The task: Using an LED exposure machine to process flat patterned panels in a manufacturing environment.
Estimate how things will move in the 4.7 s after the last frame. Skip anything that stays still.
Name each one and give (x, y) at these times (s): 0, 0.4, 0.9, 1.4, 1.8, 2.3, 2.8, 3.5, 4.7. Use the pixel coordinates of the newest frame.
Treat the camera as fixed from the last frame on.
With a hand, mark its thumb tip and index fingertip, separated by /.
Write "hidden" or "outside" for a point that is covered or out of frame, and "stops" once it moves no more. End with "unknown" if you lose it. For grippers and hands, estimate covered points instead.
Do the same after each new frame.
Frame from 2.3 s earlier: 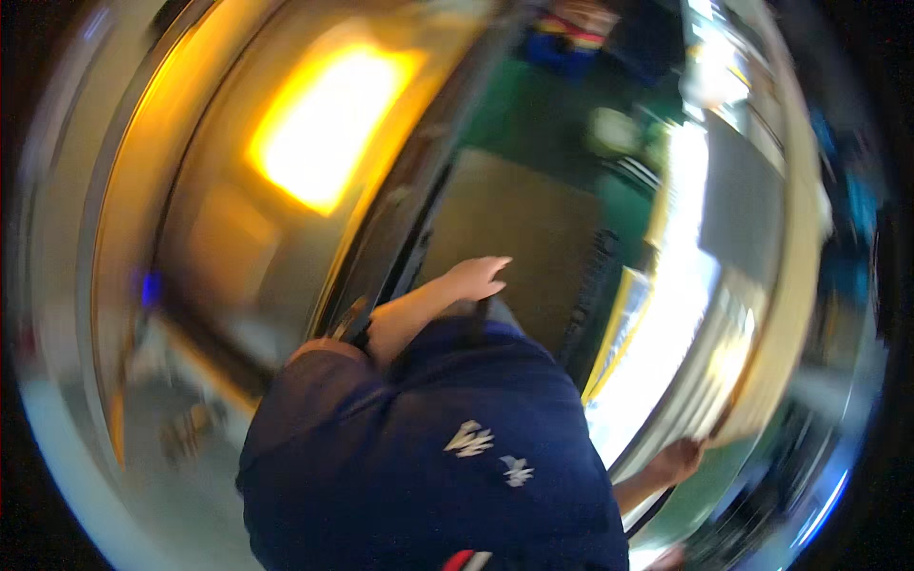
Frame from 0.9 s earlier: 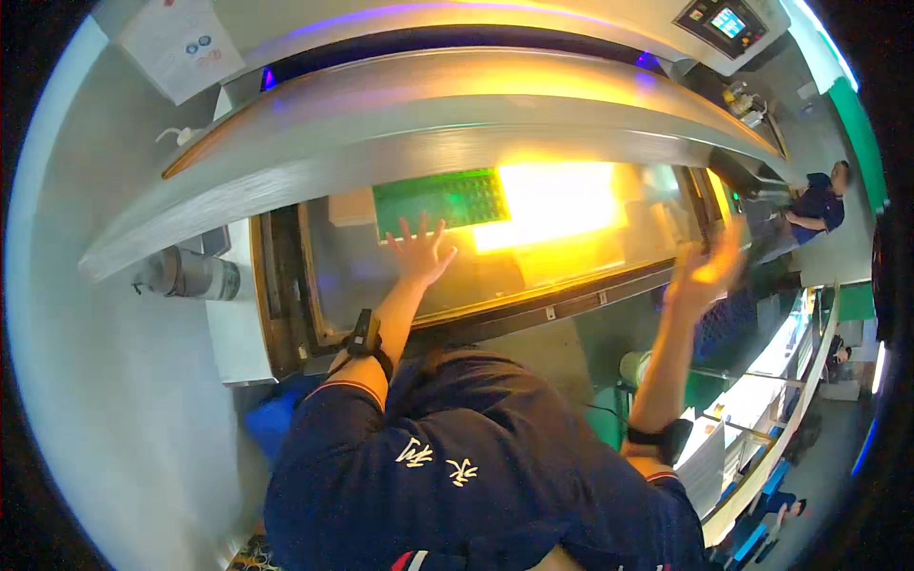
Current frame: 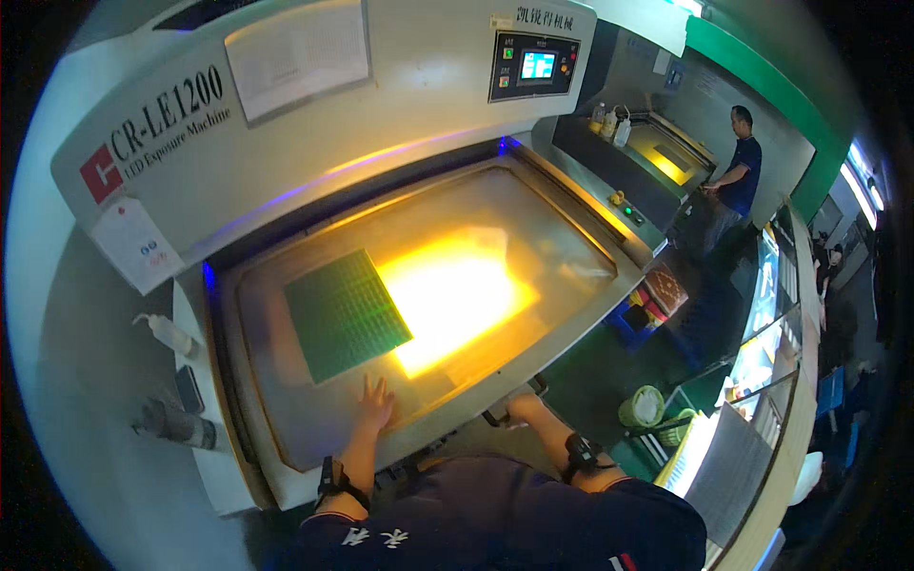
long yellow squeegee: hidden hidden hidden hidden hidden hidden hidden (549, 410) (318, 269)
left hand: (402, 397)/(391, 381) (380, 404)/(363, 382) (387, 406)/(370, 383) (392, 389)/(378, 365) (434, 399)/(420, 380) (478, 405)/(461, 388) (472, 402)/(455, 383) (467, 400)/(447, 381) (283, 299)/(292, 277)
right hand: (510, 430)/(517, 418) (503, 348)/(510, 317) unknown

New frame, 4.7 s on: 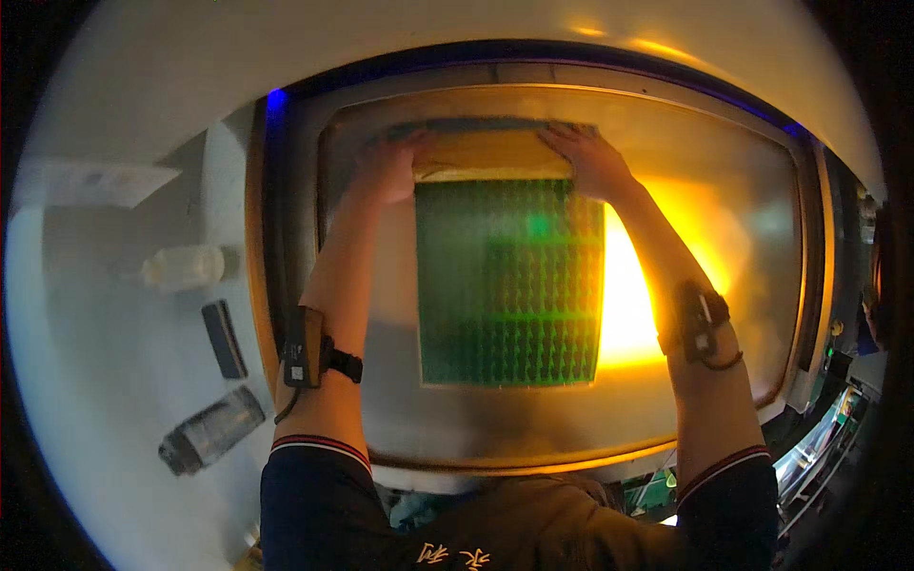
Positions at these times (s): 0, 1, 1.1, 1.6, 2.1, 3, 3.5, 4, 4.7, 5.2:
long yellow squeegee: (493, 151) (524, 429) (529, 430) (559, 252) (550, 136) (612, 406) (631, 409) (584, 437) (568, 165) (604, 419)
left hand: (408, 178)/(436, 141) (470, 458)/(488, 428) (474, 457)/(492, 427) (468, 282)/(495, 244) (484, 165)/(503, 120) (569, 456)/(581, 428) (582, 460)/(604, 427) (535, 469)/(557, 440) (535, 245)/(519, 210) (553, 443)/(572, 414)
right hand: (575, 187)/(543, 136) (588, 437)/(579, 421) (592, 438)/(584, 423) (637, 274)/(609, 246) (636, 163)/(611, 130) (780, 362)/(795, 344) (808, 359)/(825, 358) (701, 425)/(716, 411) (632, 483)/(656, 465) (650, 437)/(655, 413)

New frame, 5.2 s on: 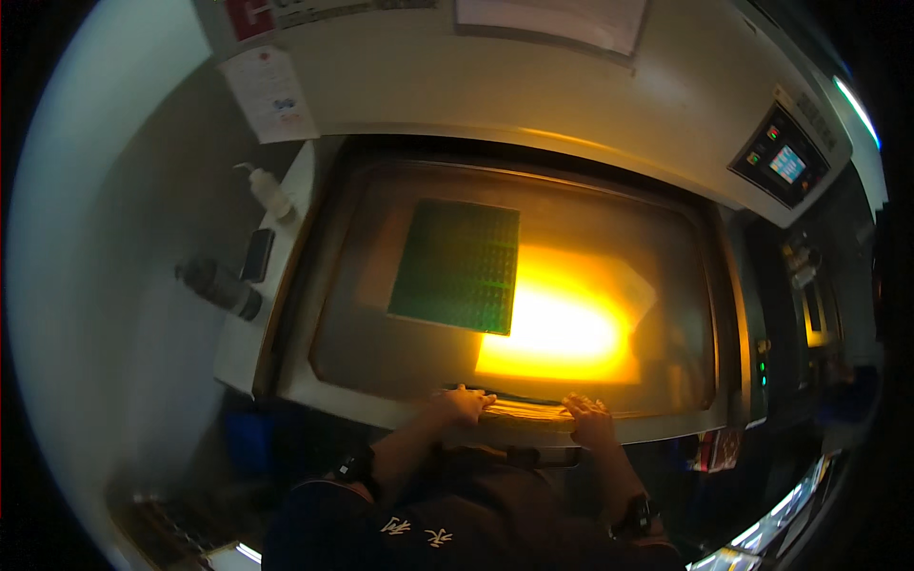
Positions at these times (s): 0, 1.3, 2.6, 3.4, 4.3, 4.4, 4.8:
green patterned circuit panel: hidden hidden hidden (561, 320) (582, 335) (595, 339) (524, 309)
long yellow squeegee: (523, 408) (558, 406) hidden hidden hidden hidden hidden
metal-framed transparent lid with black handle: hidden hidden (508, 246) (522, 201) stops
left hand: (475, 413)/(493, 394) (479, 520)/(464, 495) (377, 464)/(376, 446) (394, 326)/(343, 299) (344, 328)/(340, 333) (347, 324)/(344, 325) (378, 369)/(378, 342)
right hand: (568, 426)/(567, 397) (567, 387)/(572, 361) (637, 462)/(669, 446) (577, 343)/(602, 311) (623, 388)/(628, 395) (624, 390)/(625, 396) (553, 378)/(552, 370)

